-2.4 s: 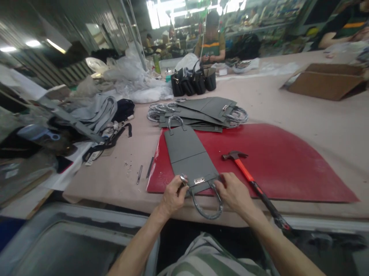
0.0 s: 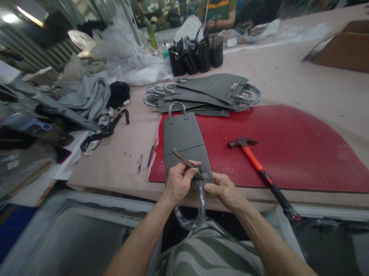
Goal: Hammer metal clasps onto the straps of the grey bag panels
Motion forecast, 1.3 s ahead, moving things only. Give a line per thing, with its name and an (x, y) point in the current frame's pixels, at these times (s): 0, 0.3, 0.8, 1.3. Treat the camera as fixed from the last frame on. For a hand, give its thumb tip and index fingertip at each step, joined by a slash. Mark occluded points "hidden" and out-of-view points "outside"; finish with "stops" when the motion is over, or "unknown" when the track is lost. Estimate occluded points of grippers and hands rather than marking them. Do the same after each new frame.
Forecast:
wide silver metal punch: (186, 160) (185, 159) (191, 161) (200, 161)
left hand: (195, 168)/(198, 166) (196, 167)/(198, 165) (200, 170)/(203, 166) (205, 168)/(209, 165)
right hand: (205, 187)/(200, 182) (206, 186)/(204, 189) (209, 183)/(208, 187) (210, 183)/(209, 184)

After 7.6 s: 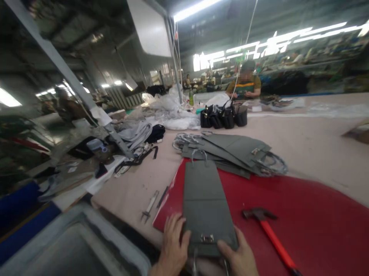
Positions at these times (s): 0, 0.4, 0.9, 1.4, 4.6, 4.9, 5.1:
grey bag panel with handles: (205, 201) (201, 200) (200, 200) (200, 202) (200, 206) stops
red cutting mat: (271, 219) (271, 219) (271, 219) (271, 219) (276, 243) (274, 240) (274, 240)
left hand: (185, 232)/(186, 221) (193, 243)/(193, 237) (188, 243)/(191, 246) (180, 243)/(190, 252) (162, 213)/(155, 212) (162, 221)/(154, 210) (161, 229)/(157, 218)
right hand: (220, 237)/(223, 223) (222, 244)/(218, 228) (218, 244)/(217, 247) (219, 257)/(222, 261) unknown

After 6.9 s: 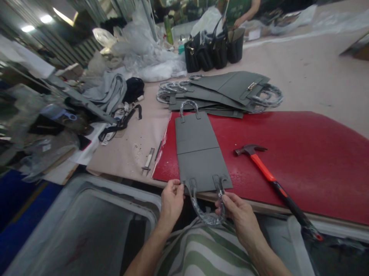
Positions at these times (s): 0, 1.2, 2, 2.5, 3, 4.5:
dark flat metal punch: (158, 151) (158, 151) (158, 151) (156, 147) (150, 156) (180, 166)
left hand: (184, 184)/(181, 183) (150, 160)/(148, 161) (155, 153)/(154, 152) (157, 154)/(154, 155) (152, 157)/(152, 158) (188, 169)/(186, 167)

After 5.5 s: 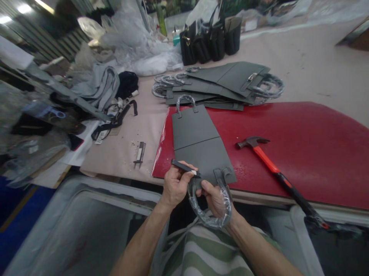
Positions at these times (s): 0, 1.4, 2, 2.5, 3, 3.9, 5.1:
claw hammer with red and black handle: (275, 171) (275, 171) (277, 171) (283, 168) (258, 168) (236, 169) (237, 169)
dark flat metal punch: (185, 167) (194, 170) (197, 170) (199, 169) (199, 170) (195, 175) (196, 170)
left hand: (192, 170)/(191, 168) (198, 175)/(200, 172) (200, 174)/(201, 172) (200, 174)/(201, 173) (200, 174)/(201, 173) (198, 176)/(200, 173) (201, 172)/(203, 170)
right hand: (201, 180)/(200, 188) (208, 201)/(208, 201) (270, 168)/(274, 167) (264, 161)/(269, 175) unknown

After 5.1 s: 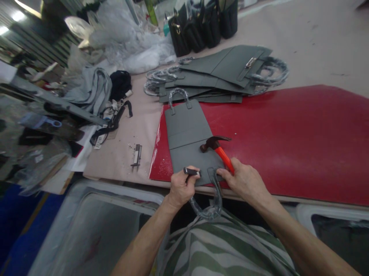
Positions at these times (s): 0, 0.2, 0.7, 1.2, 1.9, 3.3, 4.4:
claw hammer with red and black handle: (233, 170) (234, 171) (272, 204) (246, 207) (225, 170) stops
dark flat metal punch: (191, 172) (194, 172) (199, 171) (200, 172) (191, 165) (145, 153) (145, 153)
thin metal punch: (139, 160) (139, 160) (139, 160) (139, 160) (139, 160) hidden (189, 166)
left hand: (196, 174)/(198, 172) (198, 175)/(200, 173) (199, 175)/(201, 172) (200, 175)/(202, 173) (196, 169)/(197, 168) (143, 155)/(141, 156) (190, 167)/(191, 167)
right hand: (221, 169)/(229, 169) (223, 168)/(229, 171) (250, 190)/(258, 202) (249, 200)/(255, 210) (214, 168)/(221, 167) (213, 169)/(221, 169) (212, 171)/(222, 168)

